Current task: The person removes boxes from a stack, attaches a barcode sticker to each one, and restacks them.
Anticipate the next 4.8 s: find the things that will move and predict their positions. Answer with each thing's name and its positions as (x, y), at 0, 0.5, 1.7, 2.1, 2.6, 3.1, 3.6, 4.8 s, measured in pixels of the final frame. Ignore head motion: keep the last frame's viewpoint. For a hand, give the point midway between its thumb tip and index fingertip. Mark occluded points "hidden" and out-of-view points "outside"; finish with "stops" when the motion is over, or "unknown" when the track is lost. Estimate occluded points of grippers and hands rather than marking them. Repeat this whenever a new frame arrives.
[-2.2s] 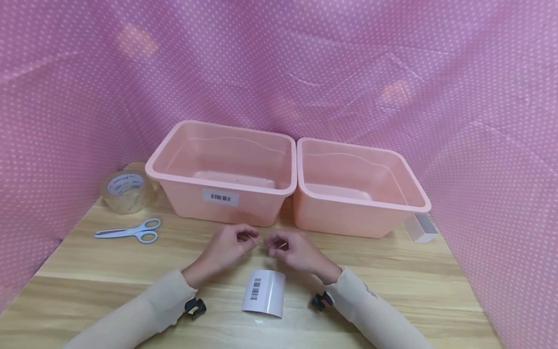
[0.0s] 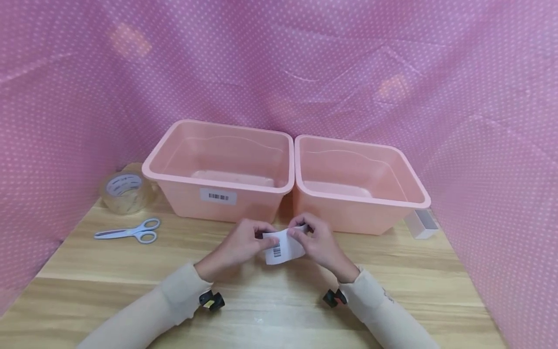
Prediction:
glossy sticker backing paper: (287, 247) (285, 250) (275, 256) (274, 256) (272, 256) (270, 257) (270, 255) (270, 252)
right hand: (285, 230) (283, 229) (280, 236) (282, 238) (282, 241) (281, 243) (280, 246) (293, 231)

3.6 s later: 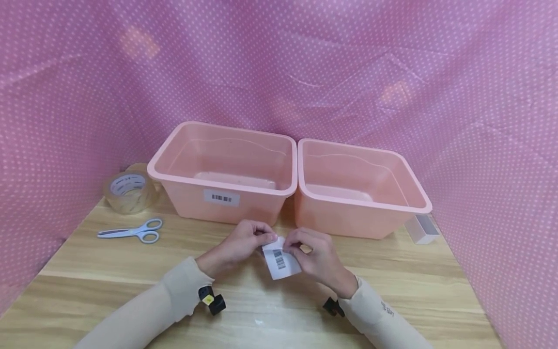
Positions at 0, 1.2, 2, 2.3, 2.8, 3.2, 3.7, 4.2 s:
white barcode sticker: (279, 259) (287, 246) (290, 240) (292, 239) (290, 234) (294, 225) stops
glossy sticker backing paper: (272, 257) (271, 254) (281, 263) (283, 273) (277, 280) (282, 284) stops
left hand: (273, 239) (270, 235) (272, 240) (272, 252) (270, 260) (278, 245) (272, 231) (273, 230)
right hand: (283, 248) (295, 234) (301, 228) (302, 228) (303, 227) (308, 221) (305, 221) (309, 217)

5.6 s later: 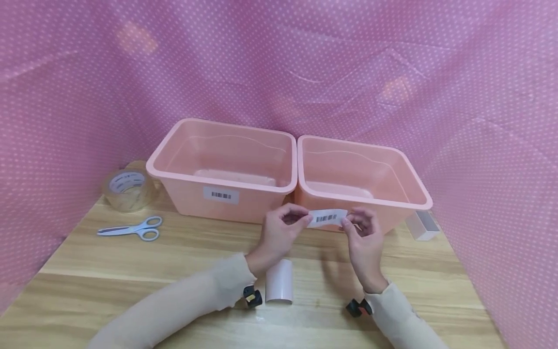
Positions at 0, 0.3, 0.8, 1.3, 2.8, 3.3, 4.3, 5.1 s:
white barcode sticker: (326, 218) (339, 219) (356, 214) (360, 213) stops
left hand: (307, 214) (320, 216) (340, 223) (342, 221) (351, 226) (352, 225) (353, 219) (350, 219)
right hand: (341, 216) (352, 221) (369, 218) (372, 216) (373, 216) (374, 216) (375, 209) (375, 211)

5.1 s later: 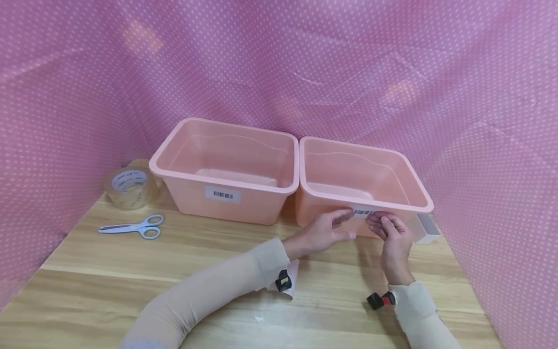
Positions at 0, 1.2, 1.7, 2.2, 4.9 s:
left hand: (351, 221) (346, 220) (315, 224) (272, 207) (163, 161)

